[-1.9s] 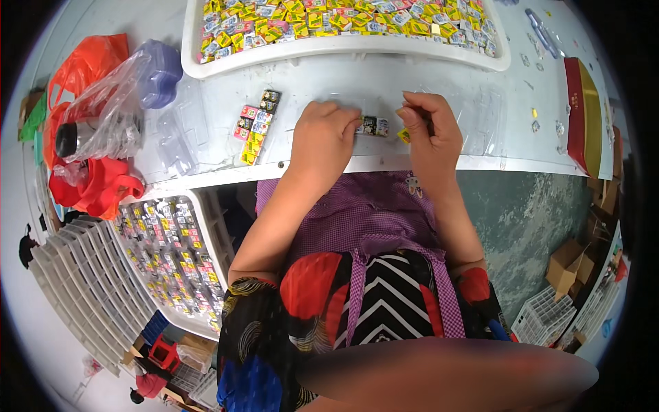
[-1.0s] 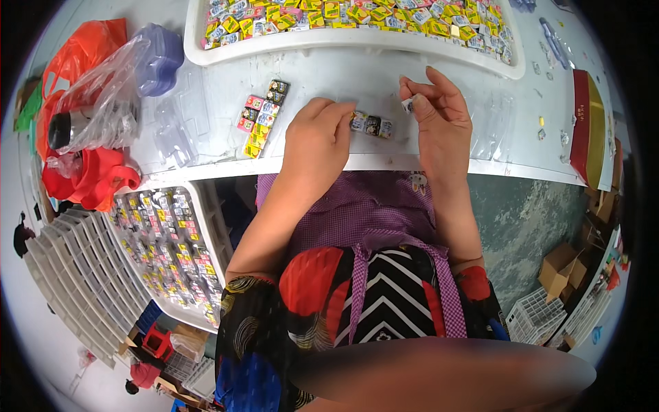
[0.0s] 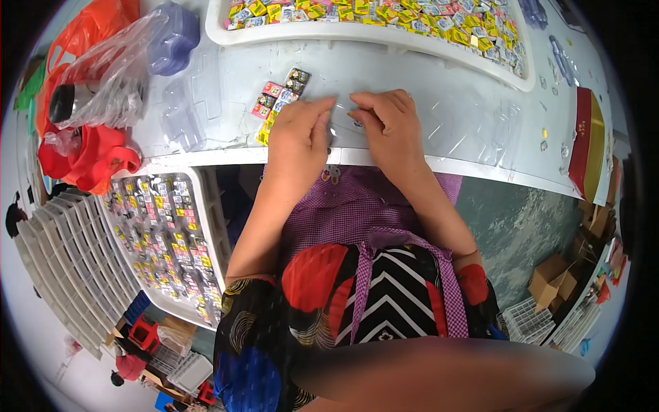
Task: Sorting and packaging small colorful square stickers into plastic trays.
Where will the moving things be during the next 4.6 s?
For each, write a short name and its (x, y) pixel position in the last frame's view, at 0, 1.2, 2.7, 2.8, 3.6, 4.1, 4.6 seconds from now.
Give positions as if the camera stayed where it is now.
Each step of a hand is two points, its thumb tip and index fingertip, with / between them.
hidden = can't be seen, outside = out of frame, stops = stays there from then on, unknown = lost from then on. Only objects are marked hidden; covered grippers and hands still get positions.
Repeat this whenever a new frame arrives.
clear plastic sticker tray: (347, 118) (376, 132) (376, 132) (376, 132) (387, 138) (340, 137) (353, 140)
pink square sticker: hidden hidden (353, 91) (331, 123) (359, 135) hidden hidden
left hand: (322, 117)/(330, 103) (315, 71)/(330, 55) (365, 71)/(366, 64) (332, 118)/(331, 114) (346, 133)/(347, 124) (309, 135)/(308, 124) (336, 161)/(342, 135)
right hand: (361, 111)/(355, 97) (452, 11)/(454, 5) outside outside (495, 8)/(494, 7) (350, 133)/(344, 128) (382, 140)/(374, 122)

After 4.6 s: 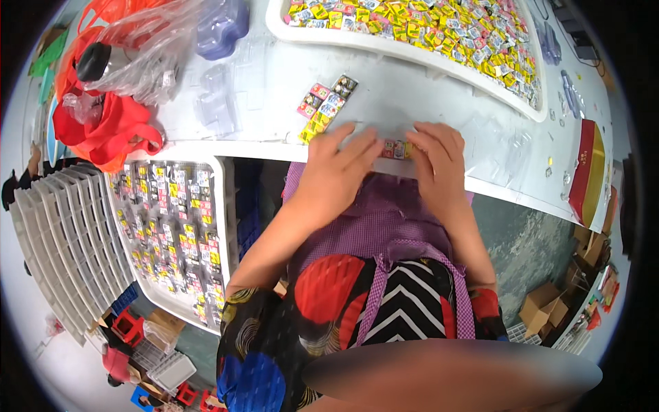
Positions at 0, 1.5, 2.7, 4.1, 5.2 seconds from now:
clear plastic sticker tray: (391, 149) (397, 150) (395, 149) (411, 151) (411, 150)
left hand: (366, 169)/(377, 145) (369, 184)/(382, 152) (376, 173)/(382, 154) (375, 11)/(377, 4) (387, 135)/(394, 129)
right hand: (412, 154)/(408, 136) (382, 190)/(394, 151) (384, 185)/(390, 151) (474, 102)/(470, 84) (438, 138)/(440, 116)

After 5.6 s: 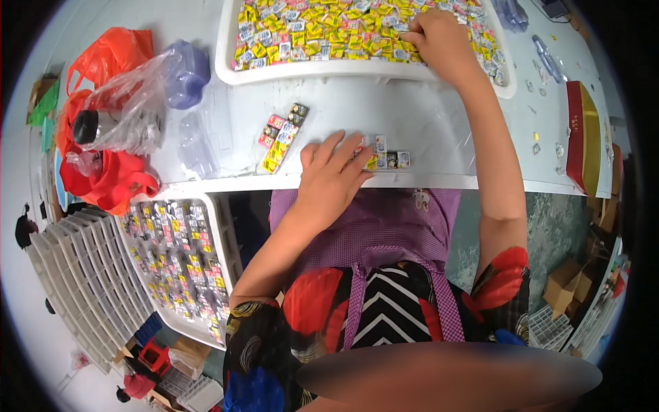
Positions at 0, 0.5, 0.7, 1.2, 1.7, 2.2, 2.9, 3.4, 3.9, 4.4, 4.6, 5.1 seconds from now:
clear plastic sticker tray: (374, 158) (374, 158) (370, 158) (365, 158) (358, 161) (366, 166) (271, 133) stops
clear plastic sticker tray: hidden hidden hidden hidden hidden hidden hidden hidden (373, 144) (373, 144) (386, 145) (388, 143)
yellow square sticker: hidden hidden hidden hidden hidden hidden hidden hidden (374, 30) (372, 101) (388, 138) (389, 141)
left hand: (364, 175)/(367, 151) (365, 175)/(368, 153) (364, 177)/(368, 155) (366, 177)/(368, 159) (361, 172)/(362, 153) (358, 143)/(359, 133) (249, 131)/(244, 132) (290, 99)/(286, 86) (372, 37)/(370, 22) (368, 110)/(366, 93) (387, 147)/(388, 127) (383, 148)/(387, 128)
right hand: (408, 33)/(416, 27) (413, 32)/(415, 27) (403, 94)/(404, 83) (375, 140)/(378, 134) (378, 170)/(373, 140) (384, 189)/(386, 146) (375, 178)/(375, 154) (440, 93)/(442, 72) (426, 34)/(423, 27) (414, 125)/(411, 116) (403, 133)/(400, 124) (407, 126)/(401, 121)

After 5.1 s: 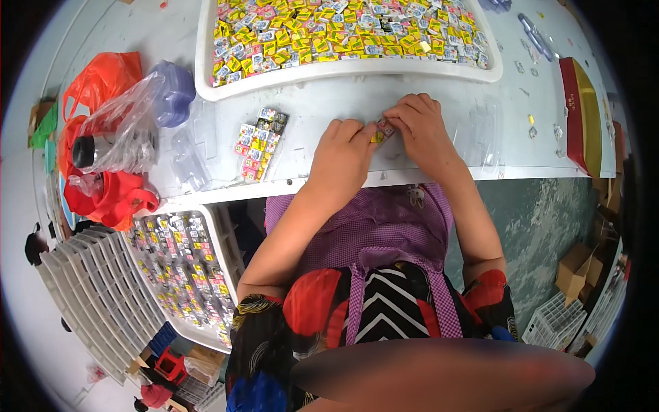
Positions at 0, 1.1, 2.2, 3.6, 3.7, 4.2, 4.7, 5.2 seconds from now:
clear plastic sticker tray: (375, 140) (356, 147) (375, 143) stops
left hand: (370, 146)/(372, 125) (348, 152)/(352, 140) (358, 152)/(364, 144) (367, 20)/(370, 16) (367, 22)/(371, 19) (349, 152)/(351, 147) (355, 156)/(356, 148) (345, 148)/(346, 141)
right hand: (393, 121)/(386, 116) (374, 140)/(356, 126) (401, 132)/(394, 111) (432, 44)/(429, 34) (433, 46)/(430, 35) (453, 39)/(450, 30) (437, 40)/(433, 32) (386, 13)/(385, 9)

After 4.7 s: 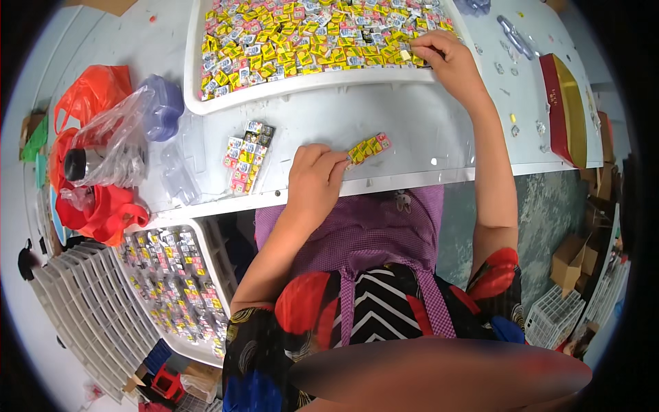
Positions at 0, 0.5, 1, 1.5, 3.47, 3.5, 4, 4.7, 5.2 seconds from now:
clear plastic sticker tray: (359, 152) (359, 154) (359, 154) (348, 160) (363, 149) stops
left hand: (341, 165)/(342, 157) (332, 157)/(332, 150) (325, 153)/(327, 143) (320, 147)/(320, 139) (330, 169)/(324, 169) (332, 170)/(326, 169) (332, 174)/(328, 172) (338, 174)/(336, 170) (343, 194)/(344, 172)
right hand: (418, 47)/(414, 40) (368, 24)/(367, 20) (375, 30)/(365, 22) (341, 176)/(334, 161) (355, 29)/(356, 25) (355, 30)/(356, 26) (364, 181)/(345, 168) (363, 185)/(349, 164) (364, 186)/(350, 164)

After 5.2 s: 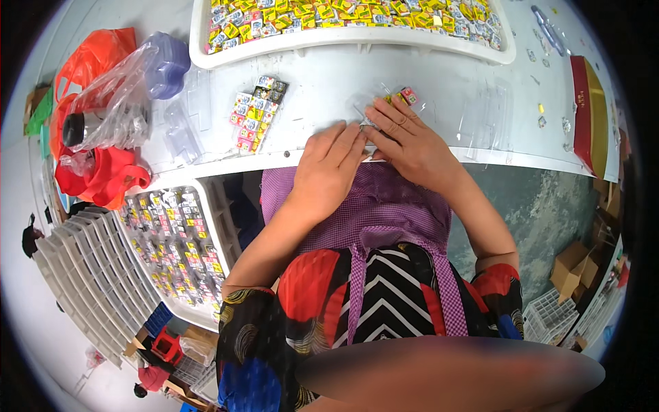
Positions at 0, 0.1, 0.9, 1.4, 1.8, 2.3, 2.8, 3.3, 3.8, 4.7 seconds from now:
black square sticker: hidden hidden hidden hidden hidden outside (366, 51) (353, 108) (343, 107) (343, 101)
black square sticker: hidden hidden hidden hidden hidden outside (430, 18) (411, 85) (382, 83) (367, 129)
left hand: (357, 159)/(360, 136) (355, 160)/(360, 136) (346, 161)/(351, 143) outside outside outside (363, 65)/(369, 41) (354, 118)/(354, 99) (342, 119)/(340, 102) (357, 137)/(356, 109)
right hand: (380, 153)/(367, 128) (380, 153)/(367, 128) (376, 155)/(362, 126) outside outside outside (439, 14)/(424, 1) (424, 90)/(403, 77) (394, 83)/(370, 68) (377, 134)/(372, 118)

